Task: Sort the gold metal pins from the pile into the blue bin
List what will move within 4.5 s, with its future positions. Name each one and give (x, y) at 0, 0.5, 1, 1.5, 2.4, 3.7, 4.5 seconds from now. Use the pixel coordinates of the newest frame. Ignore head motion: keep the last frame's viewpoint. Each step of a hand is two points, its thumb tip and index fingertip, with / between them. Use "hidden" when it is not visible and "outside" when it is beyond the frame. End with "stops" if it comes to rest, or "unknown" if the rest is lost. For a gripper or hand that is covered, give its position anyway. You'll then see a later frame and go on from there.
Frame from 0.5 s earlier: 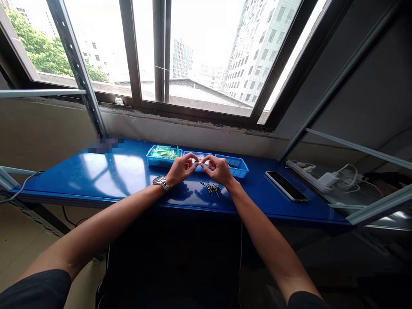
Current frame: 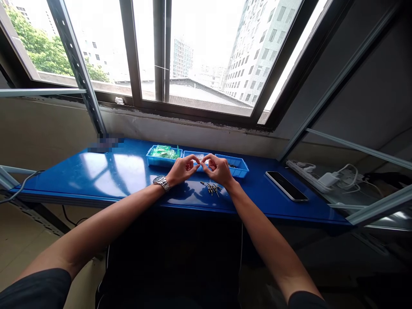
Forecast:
right hand: (202, 164)/(203, 164) (200, 166)/(200, 166) (202, 164)/(202, 164) (200, 166)/(200, 166) (204, 167)/(204, 167) (206, 182)/(209, 182) (206, 180)/(208, 182)

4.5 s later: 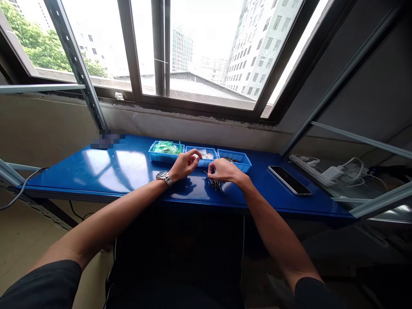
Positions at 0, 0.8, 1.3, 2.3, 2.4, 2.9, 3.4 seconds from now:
gold metal pin: (207, 173) (205, 160) (204, 161) hidden hidden hidden hidden
right hand: (209, 175)/(211, 177) (203, 162)/(205, 163) (205, 166)/(206, 167) (203, 164)/(205, 164) (203, 165)/(203, 164) (205, 160)/(206, 160) (206, 161)/(206, 162)

